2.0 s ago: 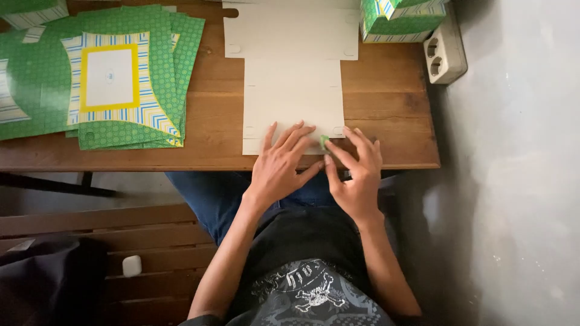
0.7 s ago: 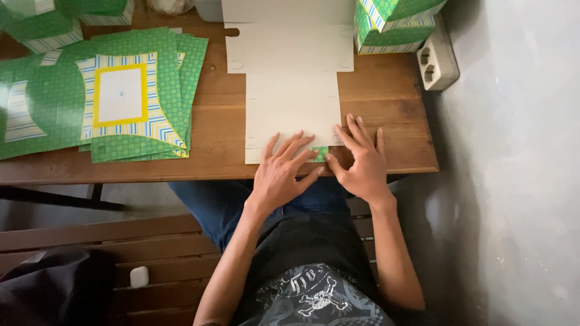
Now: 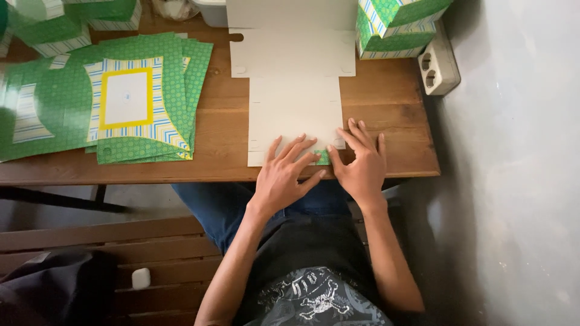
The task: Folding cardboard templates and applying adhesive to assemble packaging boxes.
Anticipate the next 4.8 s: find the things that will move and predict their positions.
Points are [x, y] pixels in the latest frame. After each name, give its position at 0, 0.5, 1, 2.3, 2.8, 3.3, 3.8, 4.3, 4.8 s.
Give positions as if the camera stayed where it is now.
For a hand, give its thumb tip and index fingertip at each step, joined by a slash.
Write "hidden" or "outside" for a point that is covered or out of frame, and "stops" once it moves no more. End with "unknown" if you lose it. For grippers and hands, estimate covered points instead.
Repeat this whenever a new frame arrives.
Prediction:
left hand: [324, 173]/[319, 159] [323, 173]/[318, 159] [324, 172]/[318, 159] [324, 172]/[319, 159] [324, 172]/[320, 159] [322, 173]/[318, 159] [323, 171]/[318, 160] [324, 173]/[319, 160] [279, 169]/[269, 154]
right hand: [329, 148]/[338, 130] [327, 154]/[336, 132] [328, 165]/[332, 135] [327, 145]/[336, 137] [327, 161]/[331, 139] [326, 154]/[330, 140] [326, 149]/[332, 140] [328, 151]/[329, 139] [293, 152]/[296, 126]

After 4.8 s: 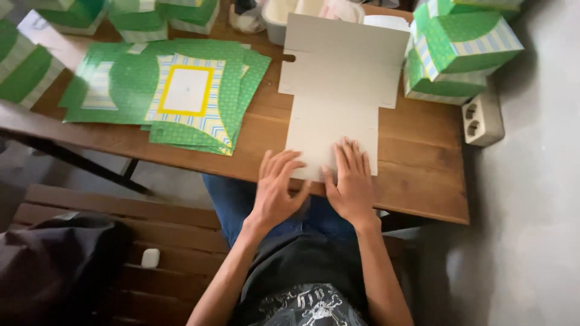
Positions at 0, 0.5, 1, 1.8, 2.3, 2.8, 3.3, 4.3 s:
left hand: [310, 182]/[304, 165] [300, 192]/[284, 166] [317, 196]/[308, 172] [301, 172]/[302, 167] [301, 166]/[309, 149] [301, 178]/[308, 150] [300, 167]/[308, 151] [299, 177]/[309, 150]
right hand: [326, 169]/[333, 146] [314, 169]/[325, 146] [319, 166]/[320, 147] [307, 180]/[304, 170] stops

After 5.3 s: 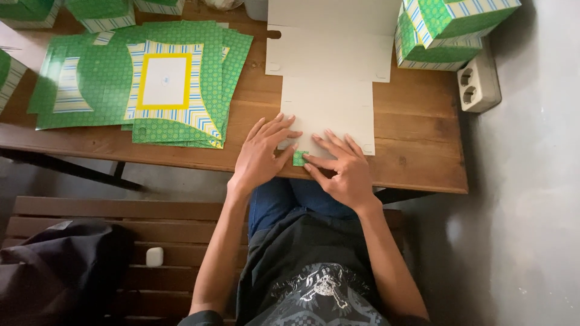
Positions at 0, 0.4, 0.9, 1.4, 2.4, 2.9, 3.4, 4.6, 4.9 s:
left hand: [296, 150]/[299, 138] [296, 157]/[302, 138] [296, 166]/[304, 136] [296, 163]/[303, 135] [296, 174]/[292, 152] [303, 147]/[293, 136] [307, 145]/[297, 113] [344, 166]/[348, 144] [349, 165]/[348, 143]
right hand: [305, 166]/[303, 157] [305, 166]/[303, 158] [305, 167]/[305, 159] [305, 167]/[305, 159] [373, 156]/[369, 160] [368, 152]/[371, 146] [361, 142]/[380, 145] [364, 145]/[358, 138] [354, 163]/[356, 146]

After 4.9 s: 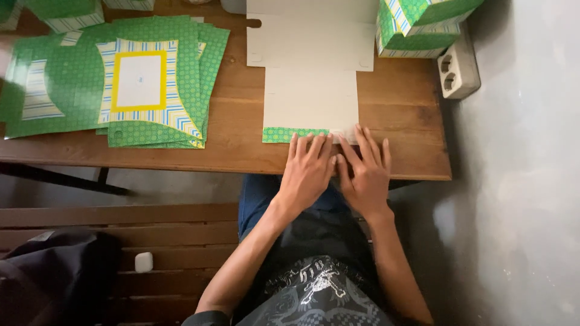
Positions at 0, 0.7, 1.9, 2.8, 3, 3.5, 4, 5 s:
left hand: [334, 158]/[331, 137] [330, 160]/[330, 137] [331, 159]/[333, 137] [332, 161]/[331, 136] [332, 161]/[331, 137] [332, 159]/[329, 141] [330, 162]/[329, 139] [269, 150]/[260, 126]
right hand: [338, 157]/[339, 139] [333, 144]/[337, 127] [335, 147]/[340, 129] [335, 161]/[338, 142] [336, 157]/[339, 140] [333, 138]/[336, 118] [333, 162]/[340, 142] [285, 156]/[291, 128]

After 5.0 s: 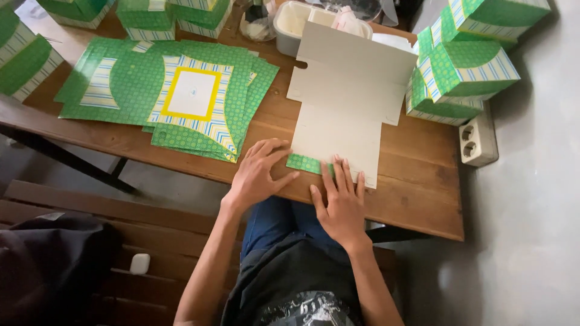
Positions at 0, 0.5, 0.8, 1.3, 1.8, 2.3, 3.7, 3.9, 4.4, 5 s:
left hand: [296, 178]/[292, 154] [295, 173]/[297, 157] [297, 171]/[298, 157] [297, 172]/[298, 159] [294, 169]/[293, 153] [302, 172]/[304, 150] [316, 197]/[307, 170] [314, 190]/[306, 169] [319, 175]/[308, 158] [315, 189]/[308, 166]

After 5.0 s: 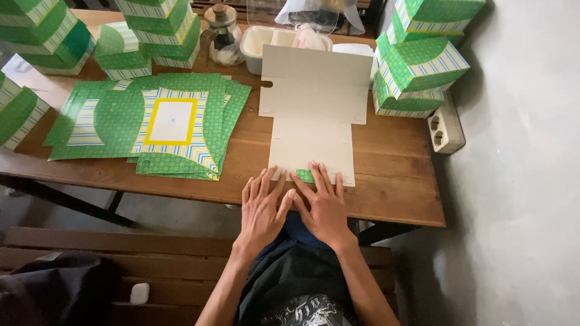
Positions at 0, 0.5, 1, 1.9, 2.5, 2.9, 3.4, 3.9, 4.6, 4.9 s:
cardboard box template, white inside and green outside: [313, 117] [312, 116] [312, 118] [307, 123] [302, 135] [306, 143] [309, 149] stops
left hand: [294, 194]/[286, 174] [303, 184]/[285, 161] [295, 196]/[284, 175] [277, 189]/[279, 180] [279, 191]/[298, 194] [305, 215]/[296, 213] [319, 220]/[331, 181] [336, 206]/[340, 178] stops
right hand: [291, 196]/[290, 176] [292, 196]/[290, 175] [291, 195]/[291, 175] [336, 196]/[341, 180] [345, 182]/[333, 190] [360, 194]/[350, 199] [359, 193]/[361, 178] [359, 185]/[359, 173] [361, 181]/[353, 165] [354, 185]/[339, 169]

